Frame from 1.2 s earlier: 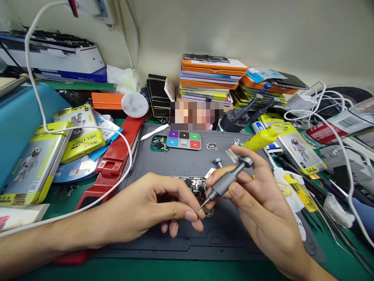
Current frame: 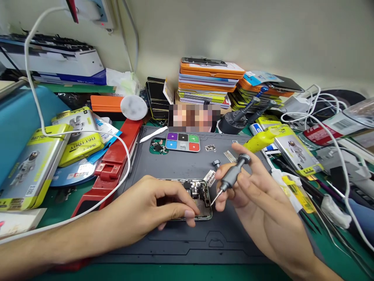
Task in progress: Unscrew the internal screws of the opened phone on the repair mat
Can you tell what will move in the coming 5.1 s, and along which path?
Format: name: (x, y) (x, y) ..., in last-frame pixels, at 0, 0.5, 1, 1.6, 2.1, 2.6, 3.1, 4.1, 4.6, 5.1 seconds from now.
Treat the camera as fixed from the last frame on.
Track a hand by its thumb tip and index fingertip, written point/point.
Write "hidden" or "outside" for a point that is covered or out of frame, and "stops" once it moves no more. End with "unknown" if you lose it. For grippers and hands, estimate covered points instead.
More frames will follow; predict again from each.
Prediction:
gray precision screwdriver: (231, 176) (231, 193) (212, 200) (207, 202) (205, 205) (204, 205) (204, 203) (206, 204) (214, 205) (244, 193)
left hand: (198, 210)/(198, 220) (190, 180)/(180, 200) (196, 202)/(179, 220) (198, 214)/(182, 228) (199, 212)/(184, 223) (198, 208)/(185, 221) (198, 211)/(183, 224) (194, 189)/(173, 217) (193, 194)/(171, 216) (193, 182)/(182, 200)
right hand: (239, 171)/(235, 145) (229, 201)/(251, 165) (213, 210)/(223, 181) (223, 218)/(217, 184) (229, 210)/(214, 189) (227, 211)/(206, 189) (225, 209)/(207, 187) (209, 211)/(200, 190) (218, 206)/(218, 187) (234, 193)/(272, 158)

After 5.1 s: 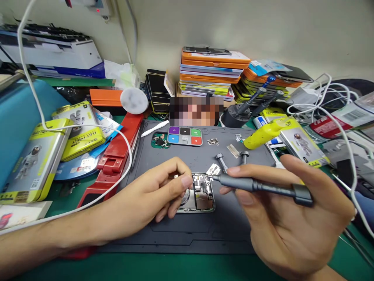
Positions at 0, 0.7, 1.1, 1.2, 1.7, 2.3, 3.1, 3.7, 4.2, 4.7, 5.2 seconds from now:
gray precision screwdriver: (250, 185) (247, 185) (246, 183) (246, 182) (244, 180) (238, 177) (241, 174) (225, 191) (216, 193) (215, 195) (212, 198)
left hand: (196, 174)/(185, 193) (200, 195)/(199, 198) (199, 191)/(200, 194) (200, 190)/(200, 193) (204, 198)/(203, 197) (204, 199)/(201, 199) (203, 192)/(206, 188) (187, 172)/(197, 181) (189, 175)/(200, 187) (190, 178)/(200, 190) (187, 180)/(199, 191)
right hand: (239, 186)/(282, 147) (245, 186)/(263, 149) (247, 186)/(275, 148) (247, 185)/(272, 146) (251, 182)/(265, 143) (244, 175)/(248, 143) (249, 168)/(251, 136) (223, 199)/(236, 170) (218, 200)/(226, 171) (237, 208)/(223, 174) (235, 196)/(218, 174)

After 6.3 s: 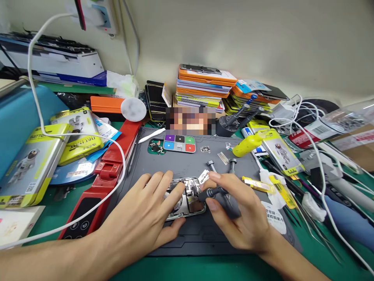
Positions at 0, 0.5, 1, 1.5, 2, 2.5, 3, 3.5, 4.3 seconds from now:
gray precision screwdriver: (207, 194) (226, 169) (216, 172) (213, 175) (215, 176) (224, 169) (223, 169) (220, 169) (237, 163)
opened phone: (174, 199) (162, 205) (170, 221) (179, 190) (179, 188) (174, 191) (165, 196) (164, 197) (177, 200)
left hand: (176, 208)/(179, 185) (170, 217)/(168, 188) (159, 249)/(172, 243) (163, 225)/(170, 227) (172, 226)/(174, 211) (165, 224)/(161, 227) (167, 217)/(156, 222) (180, 231)/(171, 195) (164, 226)/(182, 205)
right hand: (213, 201)/(214, 175) (222, 175)/(229, 146) (215, 177)/(219, 150) (212, 182)/(214, 156) (211, 184)/(229, 156) (223, 176)/(234, 148) (224, 174)/(238, 148) (219, 176)/(229, 151) (234, 167)/(256, 141)

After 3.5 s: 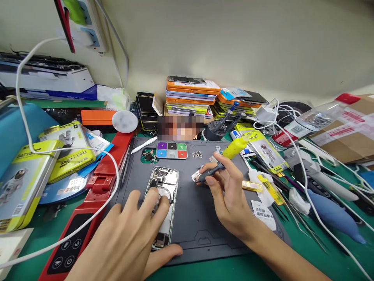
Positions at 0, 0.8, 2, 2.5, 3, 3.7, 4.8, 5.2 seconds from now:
gray precision screwdriver: (209, 173) (223, 166) (201, 192) (207, 193) (195, 196) (189, 199) (204, 194) (200, 195)
opened phone: (159, 205) (171, 207) (164, 210) (166, 207) (170, 203) stops
left hand: (175, 238)/(165, 202) (159, 234)/(177, 211) (151, 220)/(169, 200) (158, 216)/(173, 197) (173, 213)/(178, 196) (174, 211)/(181, 199) (177, 215)/(178, 217) (176, 211)/(174, 217)
right hand: (209, 179)/(215, 155) (222, 170)/(237, 145) (202, 198)/(211, 174) (207, 196)/(218, 173) (197, 201)/(202, 178) (201, 208)/(184, 194) (206, 201)/(209, 177) (203, 201)/(203, 177)

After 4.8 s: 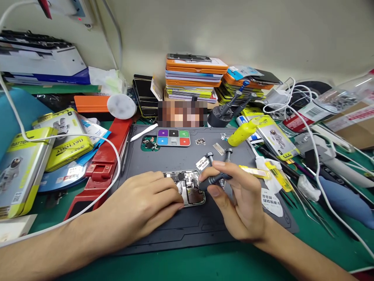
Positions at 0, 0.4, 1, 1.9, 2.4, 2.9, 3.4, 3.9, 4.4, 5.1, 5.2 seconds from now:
gray precision screwdriver: (210, 181) (206, 183) (200, 189) (201, 193) (207, 179) (199, 181) (195, 185) (207, 174) (205, 187) (218, 169) (219, 170)
left hand: (180, 203)/(181, 205) (180, 198)/(178, 204) (178, 197)/(181, 203) (179, 197)/(179, 198) (174, 190)/(178, 198) (172, 188)/(168, 200) (181, 200)/(183, 204) (176, 187)/(175, 199) (180, 199)/(181, 203) (185, 194)/(180, 202) (185, 188)/(180, 196)
right hand: (212, 189)/(217, 163) (208, 188)/(209, 163) (211, 196)/(196, 177) (203, 200)/(213, 179) (209, 186)/(219, 160) (203, 186)/(205, 162) (204, 194)/(195, 169) (207, 181)/(215, 149) (208, 196)/(219, 165) (224, 172)/(233, 149) (227, 172)/(239, 153)

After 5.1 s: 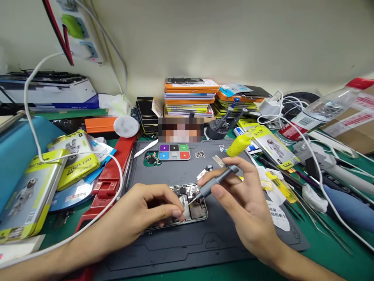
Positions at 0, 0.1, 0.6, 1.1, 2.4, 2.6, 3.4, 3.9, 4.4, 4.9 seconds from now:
gray precision screwdriver: (214, 183) (214, 185) (212, 190) (210, 184) (210, 185) (209, 186) (209, 184) (207, 183) (222, 184) (197, 194)
left hand: (185, 209)/(181, 219) (184, 203)/(181, 212) (182, 192)/(182, 207) (182, 195)/(182, 201) (182, 194)/(181, 204) (182, 196)/(182, 206) (182, 199)/(182, 204) (184, 198)/(183, 205) (174, 176)/(179, 190) (174, 175)/(173, 196)
right hand: (219, 186)/(225, 164) (222, 186)/(230, 168) (218, 194)/(226, 178) (215, 185)/(220, 168) (217, 187)/(221, 169) (215, 184)/(219, 167) (215, 182)/(217, 163) (214, 181)/(214, 161) (222, 182)/(238, 160) (199, 201)/(202, 176)

